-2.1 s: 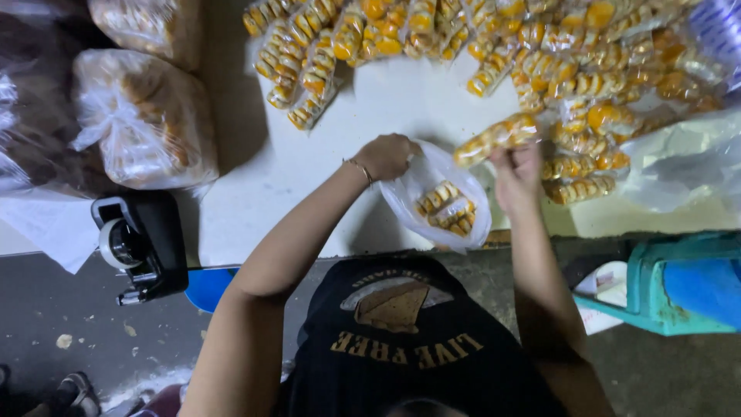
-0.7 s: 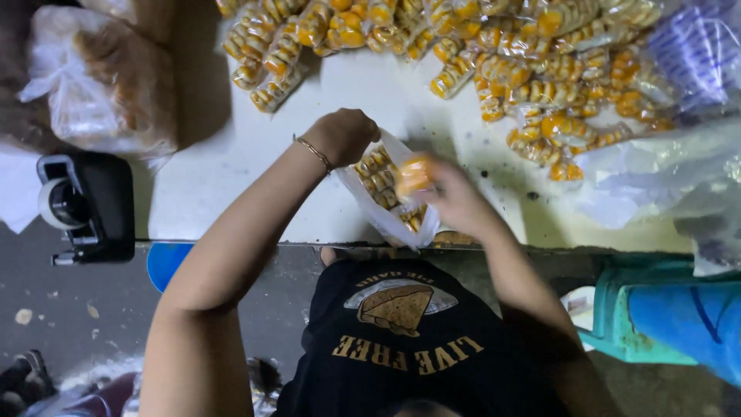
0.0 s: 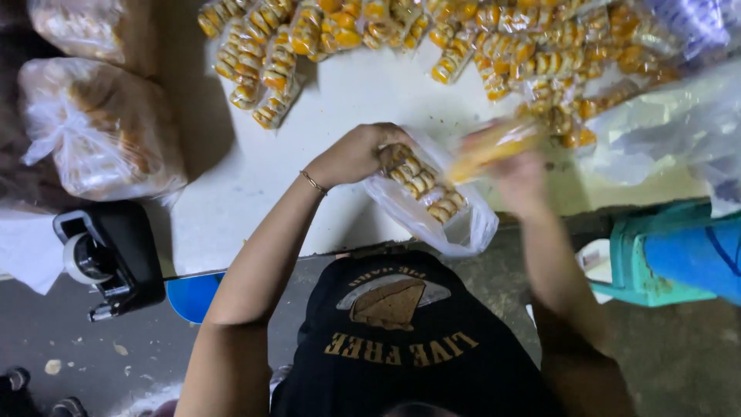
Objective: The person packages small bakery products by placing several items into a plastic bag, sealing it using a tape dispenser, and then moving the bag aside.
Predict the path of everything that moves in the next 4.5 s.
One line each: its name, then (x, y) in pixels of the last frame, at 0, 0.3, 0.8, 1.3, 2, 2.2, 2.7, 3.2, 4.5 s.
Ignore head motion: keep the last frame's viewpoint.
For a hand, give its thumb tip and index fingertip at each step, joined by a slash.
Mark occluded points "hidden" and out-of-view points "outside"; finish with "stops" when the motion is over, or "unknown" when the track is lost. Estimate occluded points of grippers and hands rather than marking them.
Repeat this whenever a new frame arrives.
wrapped pack of yellow pastries: (493, 151) (426, 195) hidden hidden hidden hidden hidden hidden hidden
wrapped pack of yellow pastries: hidden (541, 121) (405, 183) hidden hidden hidden hidden hidden hidden
wrapped pack of yellow pastries: hidden hidden (571, 76) (544, 110) (513, 160) (430, 189) (423, 203) hidden hidden
wrapped pack of yellow pastries: hidden hidden hidden hidden (485, 119) (485, 119) (485, 119) (504, 151) hidden
left hand: (393, 158)/(418, 149) (381, 154)/(412, 141) (413, 139)/(428, 136) (411, 129)/(422, 132) (405, 139)/(428, 134) (407, 133)/(429, 128) (407, 142)/(427, 141) (419, 143)/(430, 129) (397, 131)/(429, 119)
right hand: (505, 146)/(494, 129) (479, 177)/(479, 162) (437, 191)/(426, 184) (530, 131)/(548, 119) (508, 170)/(511, 147) (443, 183)/(448, 158) (428, 180)/(420, 166) (495, 154)/(499, 133) (444, 186)/(436, 163)

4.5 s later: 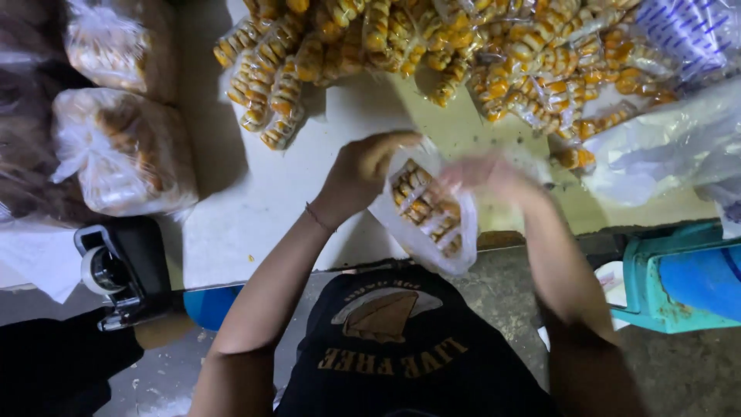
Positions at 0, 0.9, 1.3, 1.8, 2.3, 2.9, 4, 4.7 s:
open translucent white plastic bag: (426, 208) (439, 212) (443, 211) (431, 207) (425, 205) (436, 208) (440, 217) (454, 208)
wrapped pack of yellow pastries: (533, 112) (428, 222) hidden hidden hidden hidden hidden hidden
wrapped pack of yellow pastries: hidden (542, 111) (533, 103) (418, 223) hidden hidden hidden hidden
wrapped pack of yellow pastries: hidden hidden hidden (509, 146) (546, 157) hidden hidden hidden
wrapped pack of yellow pastries: hidden hidden hidden hidden (506, 106) (506, 106) (469, 207) hidden
left hand: (391, 148)/(422, 136) (405, 144)/(431, 134) (411, 161)/(433, 148) (410, 158)/(436, 148) (398, 160)/(427, 141) (392, 172)/(428, 159) (407, 178)/(434, 142) (406, 168)/(442, 138)
right hand: (441, 201)/(433, 178) (432, 207)/(432, 213) (511, 137)/(519, 126) (424, 209)/(413, 201) (529, 166)/(536, 159) (513, 145)/(508, 124) (505, 184)/(505, 145) (606, 170)/(589, 165)

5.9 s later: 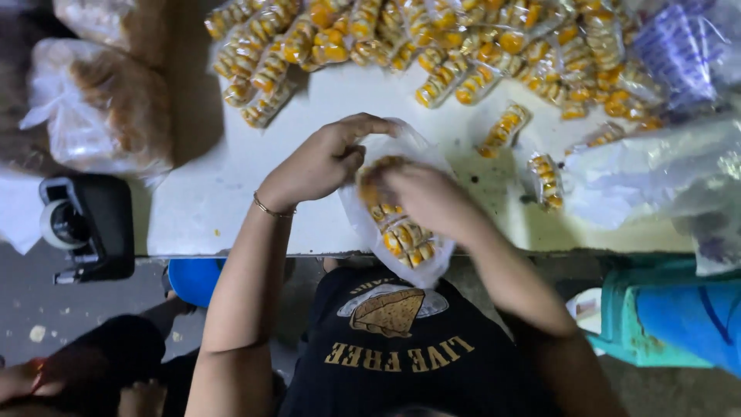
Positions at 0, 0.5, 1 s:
open translucent white plastic bag: (401, 206) (391, 205) (381, 207)
wrapped pack of yellow pastries: (504, 130) (485, 134) (362, 197)
right hand: (385, 202)/(378, 173) (488, 145)/(471, 128) (379, 184)/(367, 177)

